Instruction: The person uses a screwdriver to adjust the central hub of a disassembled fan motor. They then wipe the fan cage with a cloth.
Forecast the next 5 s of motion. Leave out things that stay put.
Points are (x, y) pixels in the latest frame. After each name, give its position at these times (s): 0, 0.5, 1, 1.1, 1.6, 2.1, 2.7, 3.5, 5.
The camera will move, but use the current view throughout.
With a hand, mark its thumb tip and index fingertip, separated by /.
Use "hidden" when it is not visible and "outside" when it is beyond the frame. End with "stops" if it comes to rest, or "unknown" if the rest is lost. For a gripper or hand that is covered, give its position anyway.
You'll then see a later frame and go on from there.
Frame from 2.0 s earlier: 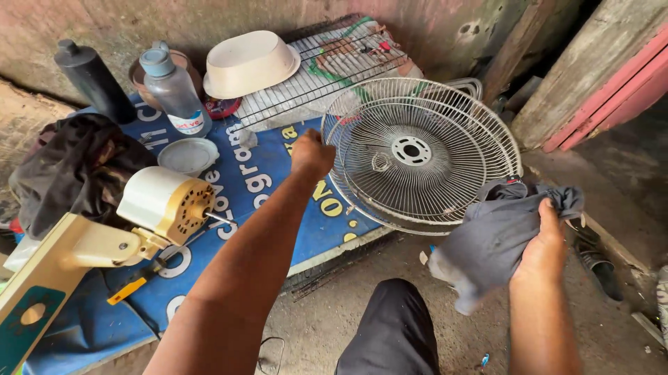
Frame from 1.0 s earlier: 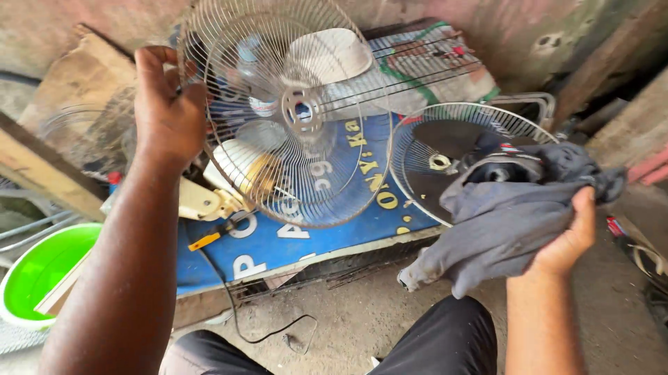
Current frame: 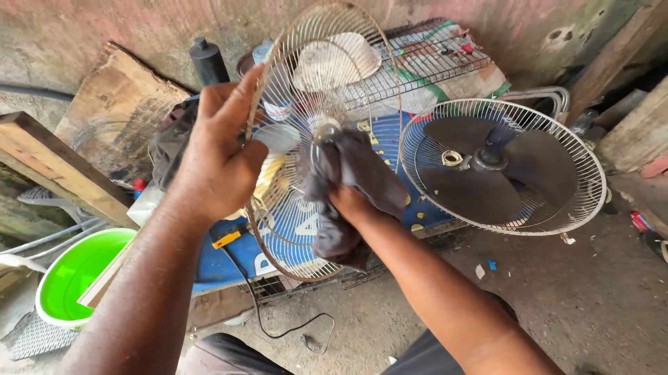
white wire fan grille: (322, 141) (325, 149) (327, 146) (328, 148) (321, 147) (322, 130) (306, 131) (299, 134) (314, 144)
dark grey cloth: (353, 187) (379, 131) (369, 199) (374, 205) (367, 193) (330, 133) (343, 191) (341, 201) (302, 188)
left hand: (252, 146)/(256, 65) (270, 148)/(266, 62) (255, 163)/(250, 78) (262, 156)/(249, 71) (260, 54)/(273, 10) (292, 79)/(295, 35) (275, 51)/(231, 15) (238, 83)/(245, 33) (230, 114)/(223, 78)
right hand: (334, 179)/(348, 157) (353, 84)/(361, 60) (346, 188)/(356, 163) (352, 198)/(361, 177) (358, 170)/(368, 146) (302, 90)/(322, 49) (339, 156)/(350, 142) (331, 175)/(337, 158) (271, 222)/(264, 203)

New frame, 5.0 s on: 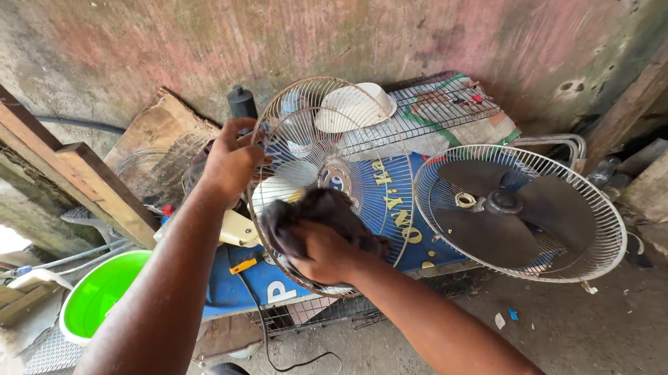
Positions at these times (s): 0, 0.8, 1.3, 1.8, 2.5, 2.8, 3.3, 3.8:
white wire fan grille: (332, 184) (333, 174) (344, 172) (341, 178) (348, 174) (349, 179) (343, 182) (327, 182)
dark grey cloth: (318, 224) (366, 181) (336, 252) (346, 178) (377, 207) (367, 145) (338, 148) (373, 208)
left hand: (260, 157)/(257, 126) (286, 129)/(299, 87) (293, 125)/(298, 86) (300, 128)/(302, 89) (294, 130)/(301, 91) (295, 140)/(301, 91) (293, 117)/(290, 97) (254, 115)/(263, 103)
right hand: (289, 255)/(283, 236) (364, 135)/(372, 128) (306, 271)/(303, 258) (293, 192)/(300, 191) (384, 152)/(401, 139) (338, 123)/(344, 99) (308, 120)/(320, 97) (400, 150)/(383, 151)

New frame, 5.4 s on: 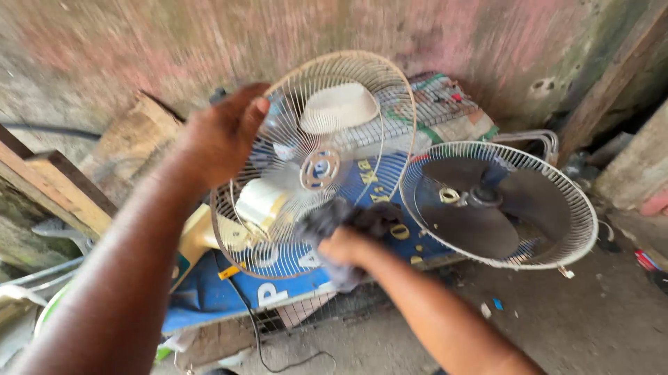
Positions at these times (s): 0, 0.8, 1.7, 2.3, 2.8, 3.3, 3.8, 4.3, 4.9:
white wire fan grille: (318, 168) (324, 206) (316, 178) (329, 185) (329, 179) (323, 185) (321, 178) (327, 178) (354, 185)
dark grey cloth: (344, 231) (378, 202) (367, 182) (353, 173) (314, 266) (338, 125) (379, 213) (359, 218) (409, 165)
left hand: (268, 109)/(264, 92) (273, 118)/(276, 98) (298, 106)/(302, 73) (331, 107)/(319, 82) (322, 99)/(311, 81) (320, 102)/(306, 86) (309, 108)/(299, 80) (314, 114)/(307, 84) (352, 113)/(328, 82)
right hand: (323, 247)/(326, 247) (373, 154)/(374, 144) (354, 155)/(366, 133) (394, 86)/(387, 80) (303, 247)/(299, 241) (322, 116)/(319, 115) (377, 172)/(388, 165) (356, 261)/(361, 253) (353, 168)/(356, 160)

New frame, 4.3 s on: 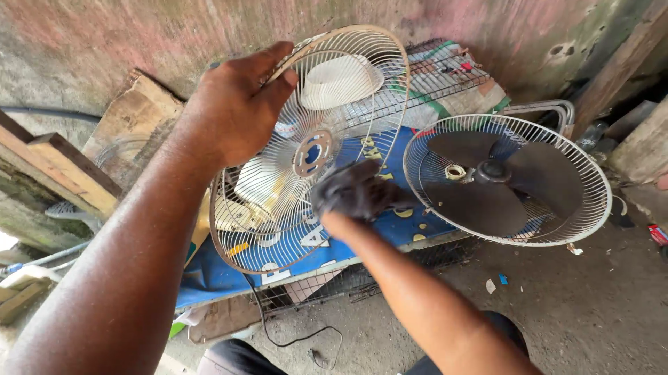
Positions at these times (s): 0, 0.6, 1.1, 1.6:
white wire fan grille: (312, 152) (343, 160) (356, 150) (386, 143)
dark grey cloth: (355, 193) (405, 136) (373, 164) (408, 151)
left hand: (295, 79)/(287, 44) (338, 78)/(313, 42) (241, 152)/(238, 138) (233, 237)/(240, 214)
right hand: (351, 236)/(357, 228) (344, 140)/(349, 131) (326, 185)/(352, 118) (370, 178)/(374, 148)

